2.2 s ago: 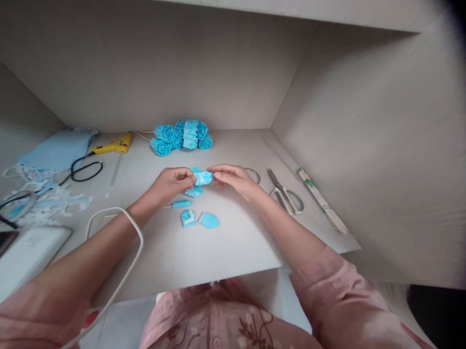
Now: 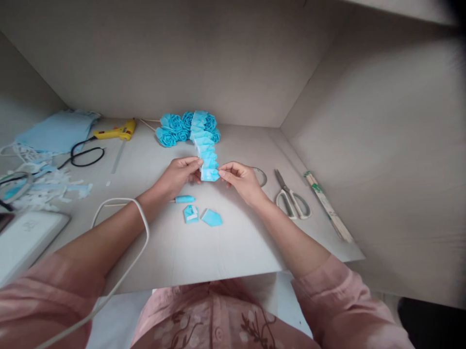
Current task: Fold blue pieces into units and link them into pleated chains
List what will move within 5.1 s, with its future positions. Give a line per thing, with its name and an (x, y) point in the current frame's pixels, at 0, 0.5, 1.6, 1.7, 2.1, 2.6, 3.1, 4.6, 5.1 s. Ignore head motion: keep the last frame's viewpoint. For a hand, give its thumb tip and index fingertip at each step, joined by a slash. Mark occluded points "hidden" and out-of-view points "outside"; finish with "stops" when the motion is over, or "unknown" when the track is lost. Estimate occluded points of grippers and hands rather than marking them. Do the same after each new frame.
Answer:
blue pleated chain: (206, 155) (207, 155) (212, 157) (216, 158) (216, 167) (207, 165) (206, 168) (204, 160) (204, 160)
folded blue petal unit: (212, 217) (212, 217) (212, 217) (212, 217) (212, 217) (212, 217) (212, 217) (218, 178) (213, 170)
left hand: (207, 162)/(206, 170) (209, 161)/(208, 169) (213, 173)/(215, 170) (215, 175)/(215, 172) (214, 177)/(214, 166) (203, 172)/(196, 150) (196, 163)/(199, 157) (217, 176)/(212, 181) (216, 174)/(209, 178)
right hand: (218, 172)/(217, 172) (220, 171)/(220, 171) (219, 171)/(220, 157) (217, 173)/(218, 158) (219, 174)/(218, 157) (222, 171)/(222, 157) (207, 191)/(210, 196) (224, 173)/(221, 149) (218, 169)/(214, 155)

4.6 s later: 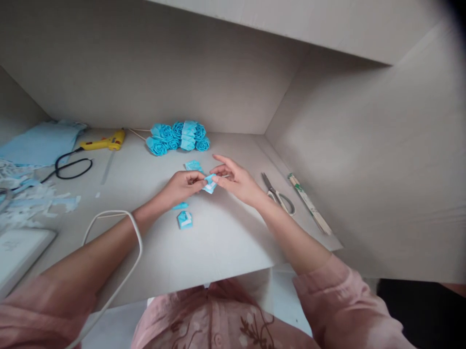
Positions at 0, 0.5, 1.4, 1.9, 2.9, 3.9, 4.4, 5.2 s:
folded blue petal unit: (210, 183) (205, 176) (206, 175) (210, 170) (210, 175) (212, 171) (219, 165) (209, 177)
left hand: (209, 182)/(205, 186) (208, 180)/(201, 184) (206, 176)/(200, 183) (201, 170)/(195, 175) (204, 182)/(206, 184) (199, 176)/(200, 181) unknown
right hand: (215, 178)/(212, 157) (210, 175)/(205, 162) (211, 179)/(205, 168) (214, 175)/(212, 163) (212, 181)/(207, 167) (216, 175)/(213, 162) (223, 170)/(220, 163) (213, 181)/(209, 168)

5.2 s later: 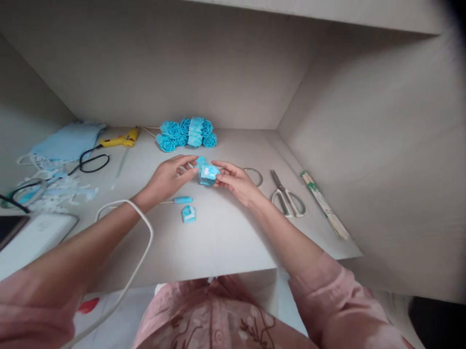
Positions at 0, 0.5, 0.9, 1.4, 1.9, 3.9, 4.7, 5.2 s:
left hand: (196, 169)/(198, 164) (207, 169)/(204, 173) (210, 171)/(206, 177) (206, 173)/(208, 174) (207, 175)/(208, 177) unknown
right hand: (216, 176)/(212, 163) (225, 162)/(215, 160) (211, 174)/(212, 176) (213, 174)/(217, 179) (211, 178)/(221, 182) (214, 173)/(217, 176) (219, 170)/(218, 172) (221, 169)/(220, 171)

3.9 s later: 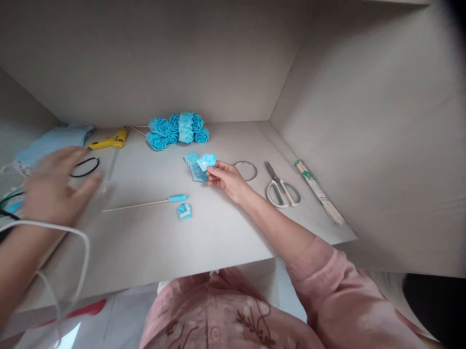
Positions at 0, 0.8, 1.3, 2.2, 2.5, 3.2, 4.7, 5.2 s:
blue pleated chain: (195, 168) (195, 168) (195, 168) (213, 174) (215, 178) (191, 150) (201, 154) (200, 156)
folded blue petal unit: (208, 161) (208, 170) (209, 168) (218, 154) (216, 155) (203, 173) (208, 177) (206, 175)
right hand: (207, 168)/(210, 172) (212, 165)/(211, 167) (213, 164)/(214, 167) (225, 153)/(224, 155) (224, 152)/(222, 155) (208, 166)/(210, 158) (206, 171)/(205, 160) (211, 168)/(209, 158)

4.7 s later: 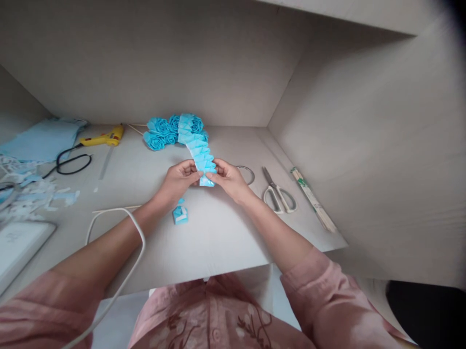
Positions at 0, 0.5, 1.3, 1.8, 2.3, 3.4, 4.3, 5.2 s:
blue pleated chain: (202, 157) (199, 158) (199, 169) (202, 177) (202, 177) (209, 182) (212, 188) (213, 180)
left hand: (208, 172)/(204, 168) (202, 171)/(196, 154) (193, 169)/(191, 174) (186, 161)/(187, 158) (193, 161)/(193, 163) (204, 165)/(201, 171) (207, 171)/(204, 174) (208, 168)/(202, 175)
right hand: (205, 174)/(204, 162) (210, 171)/(208, 161) (212, 171)/(207, 165) (219, 170)/(215, 160) (217, 172)/(212, 160) (214, 164)/(215, 172) stops

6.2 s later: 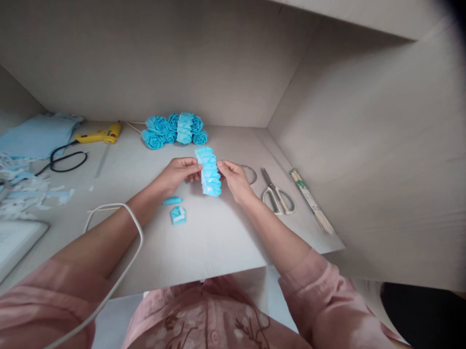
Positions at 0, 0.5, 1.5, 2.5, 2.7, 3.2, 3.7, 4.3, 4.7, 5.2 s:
blue pleated chain: (209, 172) (209, 167) (209, 169) (203, 158) (203, 159) (191, 157) (204, 168) stops
folded blue petal unit: (178, 215) (178, 215) (178, 215) (178, 215) (178, 215) (178, 215) (178, 215) (178, 215) (176, 217) (212, 173)
left hand: (205, 166)/(199, 174) (206, 163)/(203, 173) (207, 170)/(201, 175) (206, 174)/(207, 167) (205, 171)/(206, 166) (184, 158)/(181, 167) (200, 169)/(193, 179) (187, 153)/(188, 164) (189, 154)/(190, 165) (202, 154)/(203, 168)
right hand: (217, 160)/(215, 169) (212, 166)/(216, 173) (213, 165)/(217, 175) (211, 167)/(215, 176) (214, 164)/(213, 174) (213, 174)/(208, 168) (212, 171)/(210, 164) (206, 177)/(204, 177) (174, 223)/(169, 211) (208, 170)/(212, 165)

